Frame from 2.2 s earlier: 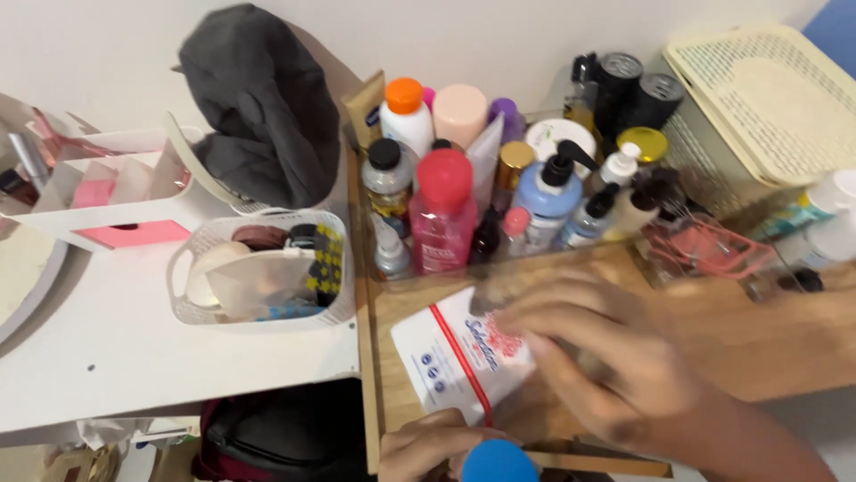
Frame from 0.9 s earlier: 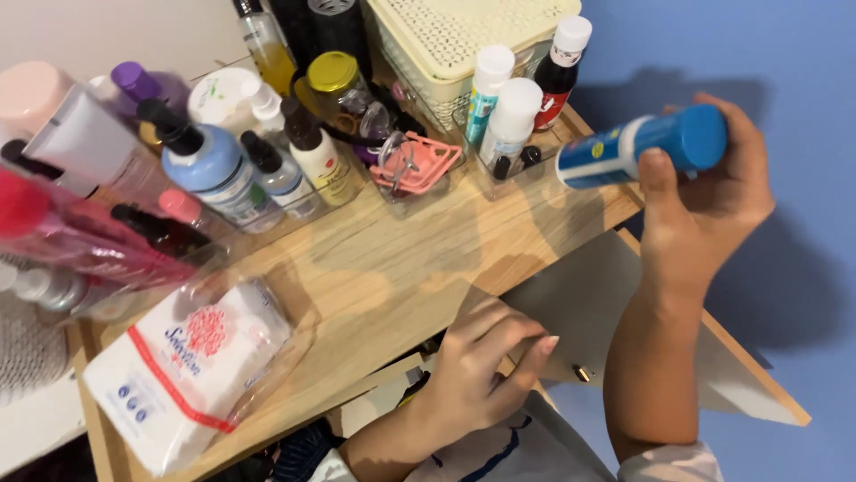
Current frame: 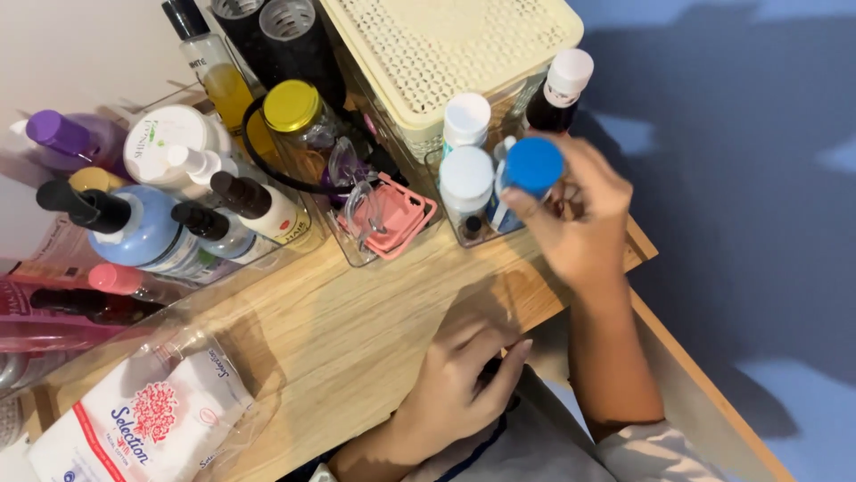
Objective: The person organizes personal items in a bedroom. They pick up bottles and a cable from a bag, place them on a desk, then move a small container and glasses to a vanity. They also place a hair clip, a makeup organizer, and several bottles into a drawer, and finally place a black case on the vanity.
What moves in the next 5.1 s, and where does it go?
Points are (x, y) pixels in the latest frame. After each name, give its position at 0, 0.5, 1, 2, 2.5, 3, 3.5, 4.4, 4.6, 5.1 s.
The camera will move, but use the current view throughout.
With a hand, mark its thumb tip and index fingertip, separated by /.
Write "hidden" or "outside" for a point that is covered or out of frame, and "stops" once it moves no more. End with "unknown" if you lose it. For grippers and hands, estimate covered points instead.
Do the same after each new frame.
left hand: (524, 339)/(513, 351) (531, 322)/(521, 272) (543, 326)/(518, 258) (536, 333)/(509, 259) (527, 345)/(518, 347) outside outside outside outside outside
right hand: (507, 191)/(532, 138) (520, 238)/(544, 164) (506, 230)/(565, 209) (525, 230)/(550, 187) (541, 331)/(536, 346) (466, 454)/(482, 467) outside outside outside outside

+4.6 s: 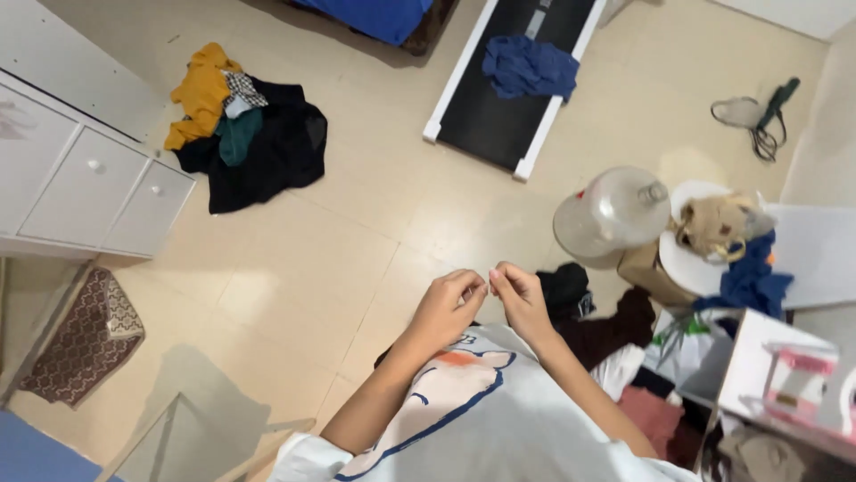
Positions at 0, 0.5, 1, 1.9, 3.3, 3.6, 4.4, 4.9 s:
left hand: (484, 287)/(485, 293) (487, 43)/(488, 51) outside outside outside outside outside outside
right hand: (492, 268)/(492, 293) (509, 51)/(506, 72) outside outside outside outside outside outside

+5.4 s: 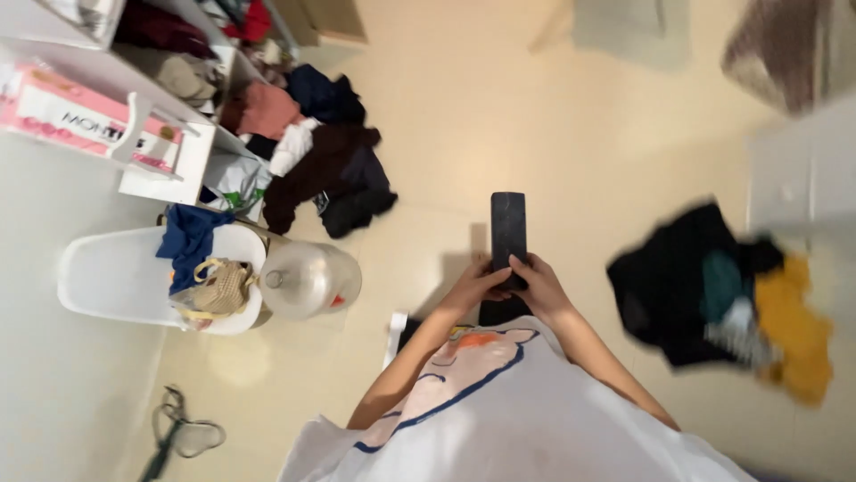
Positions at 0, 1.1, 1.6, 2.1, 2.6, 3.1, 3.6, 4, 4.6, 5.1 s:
black rectangular case: (508, 238) outside outside outside outside outside outside outside outside outside
left hand: (514, 264)/(509, 260) outside outside outside outside outside outside outside outside outside
right hand: (508, 250)/(507, 250) outside outside outside outside outside outside outside outside outside

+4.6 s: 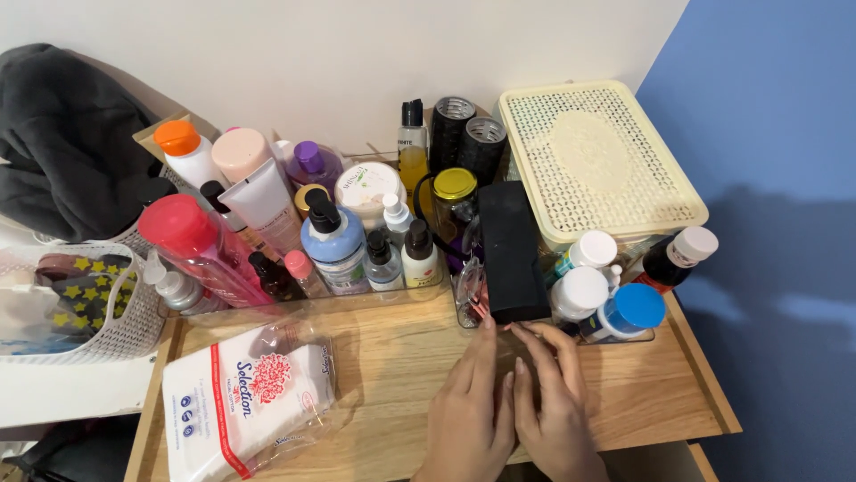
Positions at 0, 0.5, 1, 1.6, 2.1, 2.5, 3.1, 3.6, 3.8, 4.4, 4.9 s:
left hand: (509, 377)/(492, 321) (505, 376)/(502, 328) (526, 440)/(525, 430) outside outside outside outside outside outside outside outside
right hand: (525, 361)/(516, 324) (523, 365)/(526, 318) (538, 436)/(528, 428) outside outside outside outside outside outside outside outside

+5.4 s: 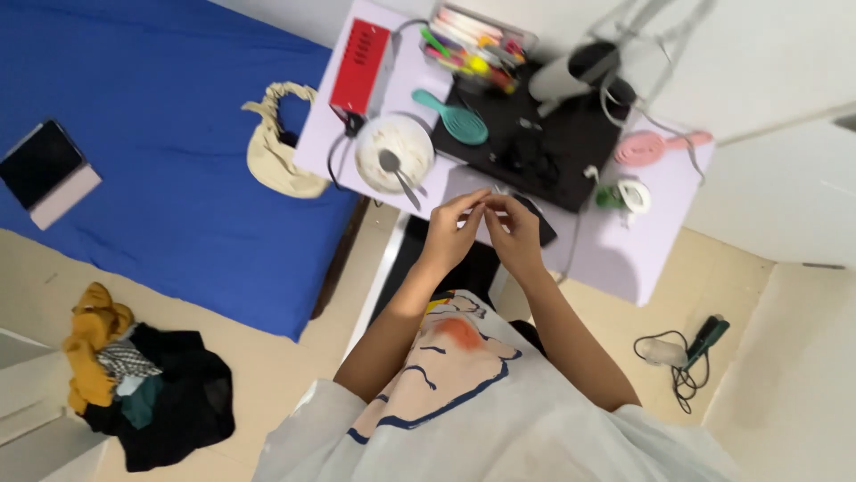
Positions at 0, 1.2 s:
left hand: (485, 205)/(492, 189) (450, 158)/(456, 148)
right hand: (488, 211)/(484, 201) (469, 137)/(484, 131)

